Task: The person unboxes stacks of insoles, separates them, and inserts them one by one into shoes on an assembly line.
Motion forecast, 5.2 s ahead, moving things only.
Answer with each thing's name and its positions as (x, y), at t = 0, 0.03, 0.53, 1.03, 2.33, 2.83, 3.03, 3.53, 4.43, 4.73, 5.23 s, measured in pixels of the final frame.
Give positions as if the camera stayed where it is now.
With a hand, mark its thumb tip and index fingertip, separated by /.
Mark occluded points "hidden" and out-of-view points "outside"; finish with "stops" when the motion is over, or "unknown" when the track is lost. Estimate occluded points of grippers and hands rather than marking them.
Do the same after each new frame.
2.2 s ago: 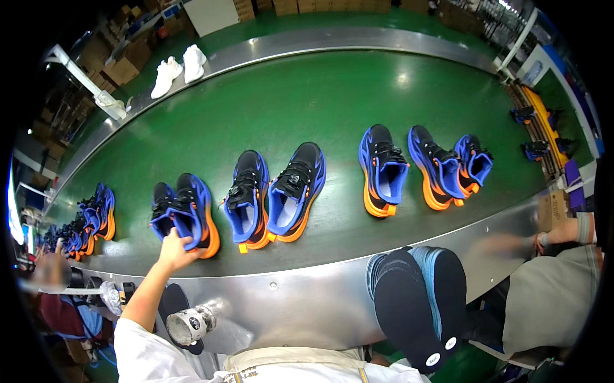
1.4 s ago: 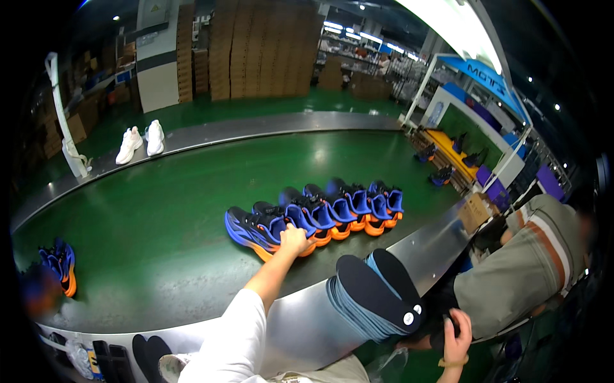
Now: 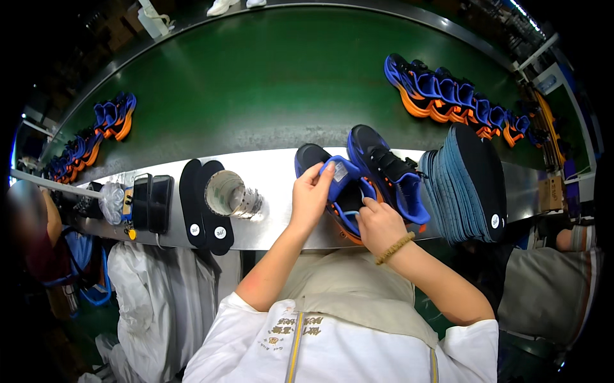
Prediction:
black, blue and orange sneaker: (331, 190) (331, 189) (331, 189) (332, 189) (352, 197) stops
black, blue and orange sneaker: (387, 177) (387, 177) (387, 177) (387, 177) (387, 177) (388, 175) (392, 184) (390, 182) (392, 188) (396, 194) (395, 194)
black insole with blue underside: (349, 200) (349, 200) (357, 206) (355, 211) hidden hidden (371, 217) (371, 217) (371, 217) (371, 217) hidden
black insole with blue underside: (482, 180) (482, 180) (482, 180) (482, 180) (497, 191) (486, 231) (457, 236) (410, 195) (408, 206) (406, 213) (417, 217)
left hand: (332, 165)/(336, 171) (332, 165)/(336, 172) (335, 173)/(340, 178) (335, 175)/(337, 181) (343, 164)/(340, 149) (420, 190)/(425, 155) (407, 150)/(397, 151) (408, 152)/(396, 165) (411, 158)/(400, 163) (414, 156)/(404, 154) (416, 187)/(415, 166)
right hand: (361, 218)/(366, 217) (358, 217)/(363, 216) (366, 227)/(364, 223) (358, 221)/(362, 219) (512, 214)/(516, 204) (497, 234)/(495, 235) (463, 230)/(461, 231) (415, 209)/(421, 202) (409, 216)/(410, 212) (412, 227)/(414, 222) (427, 241)/(429, 226)

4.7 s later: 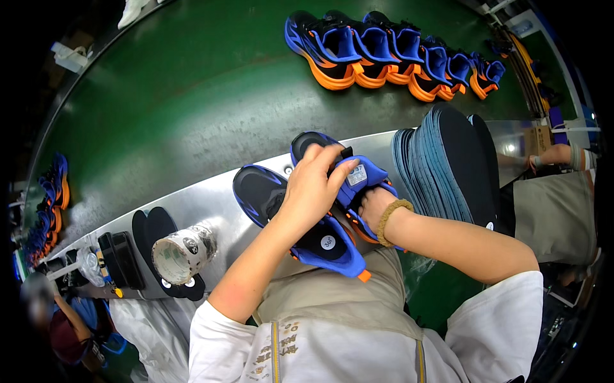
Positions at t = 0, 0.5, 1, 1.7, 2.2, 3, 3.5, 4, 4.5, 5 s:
black, blue and orange sneaker: (297, 222) (297, 222) (297, 222) (182, 87) (154, 99) stops
black, blue and orange sneaker: (345, 184) (342, 186) (339, 185) (237, 67) (209, 74) stops
black, blue and orange sneaker: (321, 51) (321, 51) (321, 51) (321, 51) (321, 51) (310, 157) (315, 196) (308, 212) (303, 204) (303, 200)
black, blue and orange sneaker: (362, 50) (362, 50) (362, 50) (362, 50) (362, 50) (366, 153) (378, 189) (378, 179) stops
black insole with blue underside: (361, 201) (371, 209) (379, 206) hidden hidden hidden hidden hidden hidden hidden
black insole with blue underside: hidden hidden hidden hidden (594, 225) (489, 167) (492, 163) (358, 241) (319, 217) (315, 204)
left hand: (350, 162)/(338, 158) (359, 195)/(353, 174) (348, 192)/(347, 179) (173, 253)/(162, 238) (297, 92)/(293, 57) (371, 206)/(361, 193) (342, 191)/(328, 166) (291, 188)/(293, 210) (299, 206)/(295, 187) (300, 199)/(300, 198)
right hand: (367, 221)/(370, 213) (382, 248)/(384, 229) (373, 249)/(381, 228) (211, 65)/(207, 52) unknown

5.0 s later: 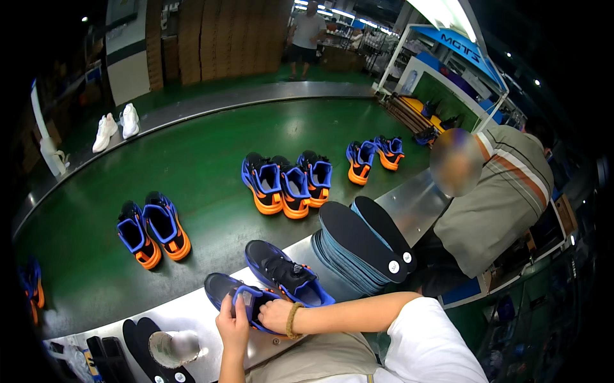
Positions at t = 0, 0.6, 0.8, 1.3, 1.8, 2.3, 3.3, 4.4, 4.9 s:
black, blue and orange sneaker: (248, 304) (257, 302) (254, 302) (263, 308) (279, 307) stops
black, blue and orange sneaker: (288, 276) (288, 276) (288, 276) (288, 276) (288, 276) (305, 273) (308, 274) (314, 269) (321, 270)
black insole with blue underside: (261, 308) (270, 310) (273, 309) (288, 318) (298, 315) stops
black insole with blue underside: hidden hidden hidden hidden (391, 217) (425, 200) (327, 283) (333, 284) (345, 275)
left hand: (239, 297)/(241, 298) (243, 296)/(235, 285) (243, 296)/(234, 286) (265, 311)/(254, 304) (220, 291)/(216, 293) (302, 253)/(292, 250) (303, 254)/(299, 257) (317, 255)/(312, 245) (328, 279)/(322, 264)
right hand: (267, 321)/(268, 318) (279, 323)/(281, 318) (296, 332)/(299, 323) (320, 338)/(315, 331) (407, 231)/(408, 216) (430, 216)/(430, 213) (348, 294)/(349, 289) (349, 298)/(344, 286) (374, 306)/(375, 297)

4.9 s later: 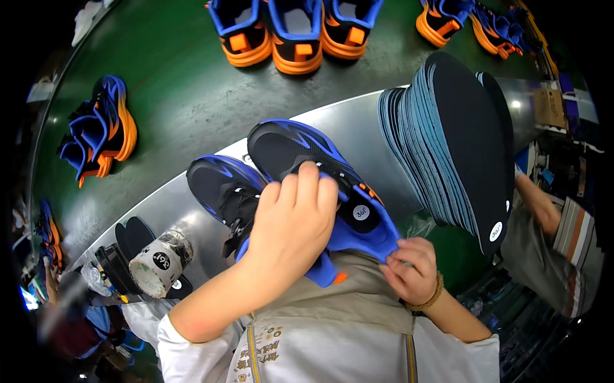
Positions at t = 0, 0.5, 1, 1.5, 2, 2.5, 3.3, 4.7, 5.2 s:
black, blue and orange sneaker: (248, 213) (248, 213) (248, 213) (248, 213) (248, 213) (285, 194) (100, 117) stops
black, blue and orange sneaker: (321, 187) (329, 187) (316, 188) (325, 186) (336, 167) (339, 158) (134, 88) stops
black, blue and orange sneaker: (240, 29) (240, 29) (240, 29) (240, 29) (240, 29) (240, 29) (240, 29) (274, 164) (295, 198)
black, blue and orange sneaker: (296, 34) (296, 34) (296, 34) (296, 34) (296, 34) (296, 34) (296, 34) (348, 124) (365, 133)
black insole with blue underside: (277, 236) (277, 236) hidden hidden hidden (321, 220) hidden hidden hidden
black insole with blue underside: (358, 208) (367, 209) (363, 211) (371, 208) hidden hidden hidden hidden hidden
black insole with blue underside: hidden hidden hidden hidden hidden (504, 155) (504, 155) (486, 103) (385, 196)
roll of round stickers: (161, 264) (161, 264) (161, 264) (161, 264) (161, 264) (191, 235) stops
left hand: (326, 211)/(318, 190) (357, 212)/(358, 224) (337, 224)/(333, 216) (347, 219)/(347, 208) (397, 218)/(393, 210) (171, 240)/(164, 240) (167, 237)/(134, 228) (384, 187)/(368, 153) (325, 165)/(283, 142)
right hand: (382, 266)/(388, 261) (372, 249)/(409, 214) (363, 219)/(379, 189) (363, 217)/(378, 191) (377, 225)/(404, 189) (332, 218)/(327, 186) unknown

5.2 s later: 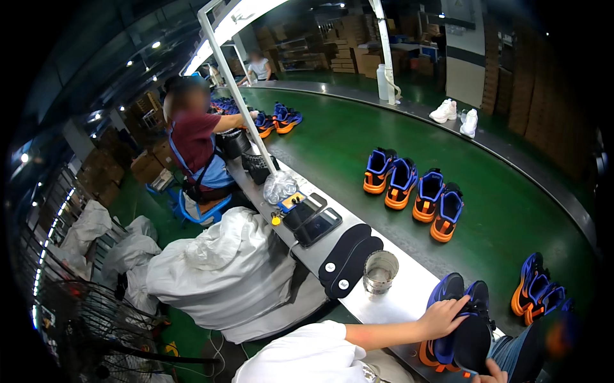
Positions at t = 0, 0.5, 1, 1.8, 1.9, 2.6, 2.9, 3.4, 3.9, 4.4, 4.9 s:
black, blue and orange sneaker: (442, 316) (443, 311) (451, 312) (446, 319) (445, 319) (451, 314) (452, 322) (460, 331) stops
black, blue and orange sneaker: (477, 311) (477, 311) (477, 311) (477, 311) (477, 311) (477, 311) (477, 311) (477, 311) (486, 333) (483, 338) (484, 338)
black insole with blue underside: (473, 345) (453, 328) (451, 328) (444, 330) (444, 330) (448, 343) (449, 345) (457, 347) stops
black insole with blue underside: hidden hidden hidden hidden hidden hidden hidden (538, 374) hidden outside (484, 358)
left hand: (463, 319)/(468, 293) (460, 292)/(457, 296) (462, 301)/(459, 301) (462, 308)/(460, 306) (462, 308)/(460, 306) (460, 318)/(469, 303) (457, 325)/(463, 314) (463, 292)/(462, 293) (491, 350)/(516, 332) (504, 320)/(495, 319) (504, 327)/(497, 320)
right hand: (481, 376)/(484, 376) (451, 354)/(453, 354) (444, 344)/(451, 340) (436, 340)/(438, 341) (435, 340)/(437, 342) (431, 362)/(442, 353) outside/(443, 377) unknown

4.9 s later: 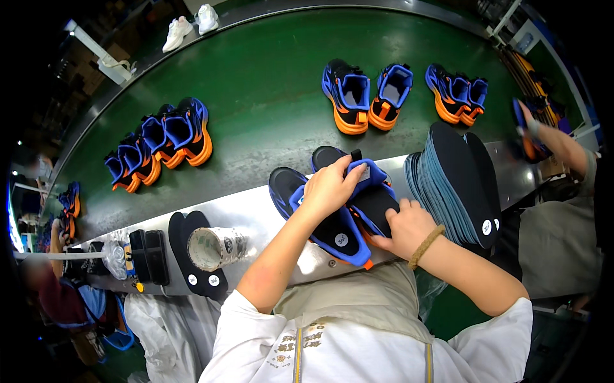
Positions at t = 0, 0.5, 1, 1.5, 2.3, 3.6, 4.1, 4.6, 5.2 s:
black, blue and orange sneaker: (319, 218) (319, 218) (319, 218) (319, 218) (343, 205) (384, 176) (320, 184) (265, 83) (265, 83)
black, blue and orange sneaker: (357, 191) (361, 194) (364, 201) (368, 198) (375, 198) (381, 202) (358, 189) (296, 91) (296, 91)
black, blue and orange sneaker: (346, 96) (346, 96) (346, 96) (346, 96) (346, 96) (346, 96) (346, 96) (346, 96) (371, 138)
black, blue and orange sneaker: (390, 97) (390, 97) (390, 97) (390, 97) (390, 97) (390, 97) (390, 97) (390, 97) (409, 129)
black insole with blue underside: (336, 233) (336, 233) (336, 233) (336, 233) (363, 226) (396, 186) (339, 179) hidden hidden
black insole with blue underside: (378, 209) (376, 207) (379, 219) (393, 215) hidden (409, 216) hidden hidden hidden
roll of round stickers: (217, 247) (217, 247) (217, 247) (217, 247) hidden hidden (259, 236) stops
left hand: (361, 170)/(347, 170) (372, 180)/(356, 179) (376, 187)/(359, 182) (381, 193)/(375, 166) (243, 212)/(242, 207) (362, 174)/(364, 150) (257, 225)/(242, 222) (363, 146)/(358, 111) (410, 151)/(389, 143)
right hand: (381, 231)/(393, 217) (380, 218)/(381, 213) (386, 229)/(387, 221) (399, 243)/(401, 226) (393, 251)/(389, 213) (426, 245)/(429, 235) (346, 194)/(349, 191) (459, 95)/(461, 75) (495, 202)/(502, 173)

